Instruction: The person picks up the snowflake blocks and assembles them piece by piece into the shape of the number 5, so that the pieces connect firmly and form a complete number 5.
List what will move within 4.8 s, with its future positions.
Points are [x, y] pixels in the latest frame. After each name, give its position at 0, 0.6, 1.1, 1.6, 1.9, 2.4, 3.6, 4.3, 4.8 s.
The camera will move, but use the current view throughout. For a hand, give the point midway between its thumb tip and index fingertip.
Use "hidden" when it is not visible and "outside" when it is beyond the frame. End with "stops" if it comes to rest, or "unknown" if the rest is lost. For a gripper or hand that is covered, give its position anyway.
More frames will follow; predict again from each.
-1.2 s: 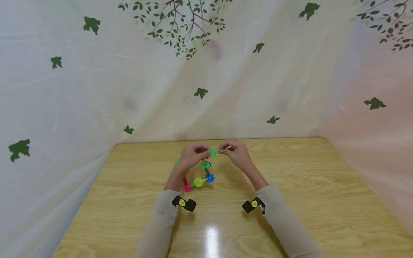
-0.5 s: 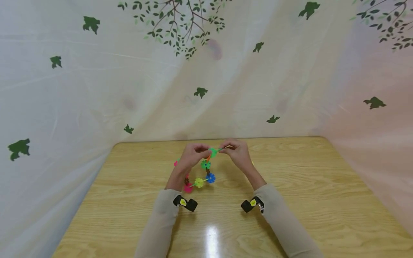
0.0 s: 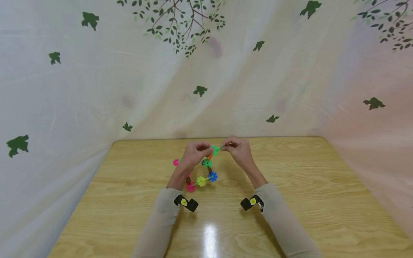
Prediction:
light green snowflake block: [221, 148] [221, 147] [219, 148] [218, 147] [218, 146] [210, 145] [213, 145] stops
yellow snowflake block: hidden hidden [249, 162] [249, 162] [247, 162] [246, 162] [224, 142] [221, 143] [221, 143]
right hand: [221, 146] [221, 146] [225, 148] [242, 157] [248, 162] [247, 163] [225, 140] stops

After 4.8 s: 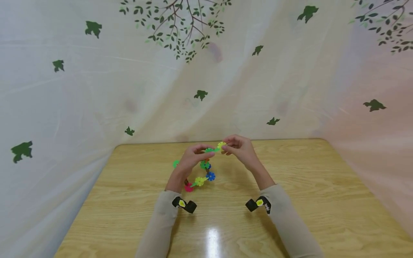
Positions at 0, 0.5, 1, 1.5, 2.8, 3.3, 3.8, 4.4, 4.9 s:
multicolored snowflake block chain: [205, 166] [204, 165] [204, 165] [202, 163] [196, 166] stops
yellow snowflake block: [221, 146] [221, 147] [221, 147] [219, 147] [210, 146] [204, 143] stops
dark blue snowflake block: [209, 166] [209, 166] [209, 166] [209, 166] [209, 166] [209, 166] [207, 167] [214, 169] [218, 159]
left hand: [215, 151] [214, 151] [214, 150] [212, 148] [212, 144] [205, 142] stops
right hand: [223, 145] [223, 144] [222, 143] [221, 144] [216, 151] [212, 166] [208, 168] [215, 169] [217, 158]

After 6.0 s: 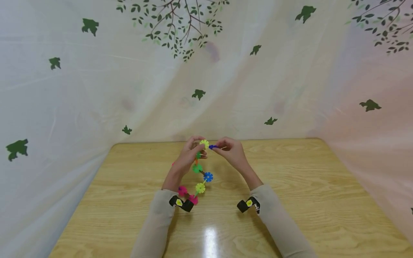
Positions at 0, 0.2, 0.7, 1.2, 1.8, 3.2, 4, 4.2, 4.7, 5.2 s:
multicolored snowflake block chain: [197, 168] [199, 169] [199, 172] [198, 173] [196, 172] [179, 168] [182, 168] [183, 168] [184, 167] [188, 169]
yellow snowflake block: [205, 144] [206, 145] [207, 147] [208, 148] [206, 147] [182, 141] [189, 142] [189, 142] [192, 142] [198, 144]
dark blue snowflake block: [213, 147] [215, 146] [215, 148] [215, 149] [213, 148] [190, 142] [196, 144] [197, 143] [199, 143] [205, 146]
green snowflake block: hidden hidden hidden hidden hidden [188, 155] [188, 155] [189, 155] [195, 158] [206, 164]
left hand: [206, 142] [207, 143] [209, 146] [209, 147] [207, 146] [186, 141] [192, 142] [194, 142] [196, 141] [203, 144]
right hand: [215, 147] [216, 146] [215, 148] [216, 149] [213, 149] [193, 154] [191, 157] [191, 156] [195, 159] [206, 162]

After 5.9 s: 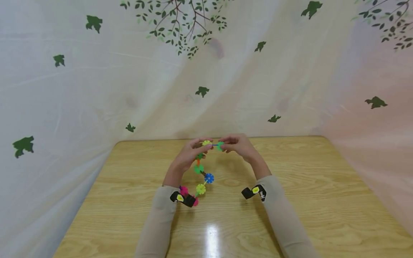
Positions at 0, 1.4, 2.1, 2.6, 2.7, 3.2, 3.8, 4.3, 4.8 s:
multicolored snowflake block chain: [199, 169] [196, 168] [197, 168] [198, 169] [198, 169] [196, 171] [187, 170] stops
yellow snowflake block: [206, 144] [203, 143] [203, 143] [204, 143] [205, 143] [200, 144] [187, 149] stops
dark blue snowflake block: [215, 145] [211, 144] [211, 144] [212, 144] [212, 144] [208, 145] [194, 143] stops
green snowflake block: [220, 146] [218, 144] [217, 144] [217, 144] [217, 144] [213, 145] [198, 140] stops
left hand: [212, 143] [208, 143] [209, 143] [210, 143] [210, 143] [209, 144] [196, 139] stops
right hand: [220, 144] [220, 142] [219, 142] [219, 143] [219, 143] [215, 142] [205, 151] [196, 158] [190, 159]

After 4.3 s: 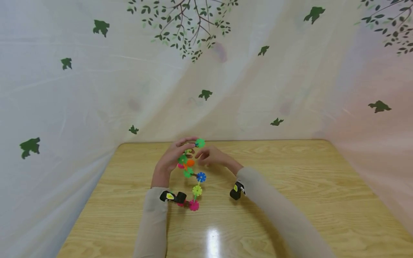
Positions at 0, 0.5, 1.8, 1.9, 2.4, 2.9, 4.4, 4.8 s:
multicolored snowflake block chain: [189, 173] [188, 173] [196, 173] [197, 173] [203, 174] stops
yellow snowflake block: [188, 152] [188, 152] [191, 152] [192, 152] [197, 152] stops
orange snowflake block: [191, 163] [191, 163] [206, 163] [208, 163] [215, 159] [218, 150] [214, 143] [214, 144]
left hand: [197, 142] [196, 142] [200, 140] [200, 140] [205, 140] [206, 141] stops
right hand: [198, 161] [193, 162] [206, 164] [208, 164] [216, 158] [219, 151] [216, 144] [215, 144]

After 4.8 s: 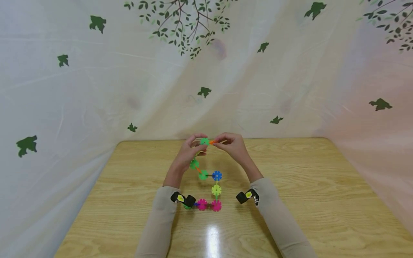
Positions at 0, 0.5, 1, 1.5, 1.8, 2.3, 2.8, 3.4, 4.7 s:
multicolored snowflake block chain: [204, 175] [203, 176] [204, 178] [200, 176] [194, 174] [188, 176] [187, 175] [188, 176] [207, 181]
yellow snowflake block: [197, 154] [197, 154] [198, 155] [194, 154] [187, 152] [183, 153] [180, 153] [183, 154] [200, 158]
green snowflake block: [205, 142] [205, 143] [207, 142] [201, 141] [194, 140] [190, 142] [188, 142] [190, 142] [206, 145]
orange snowflake block: [213, 143] [213, 143] [215, 142] [210, 142] [202, 141] [198, 143] [196, 144] [197, 144] [212, 147]
pink snowflake block: [182, 164] [182, 164] [182, 164] [182, 164] [182, 164] [182, 164] [182, 164] [189, 165] [224, 145]
left hand: [208, 141] [208, 142] [210, 143] [205, 142] [198, 140] [193, 142] [192, 142] [195, 142] [212, 145]
right hand: [214, 143] [214, 143] [214, 144] [211, 143] [206, 149] [192, 159] [184, 164] [190, 165] [224, 142]

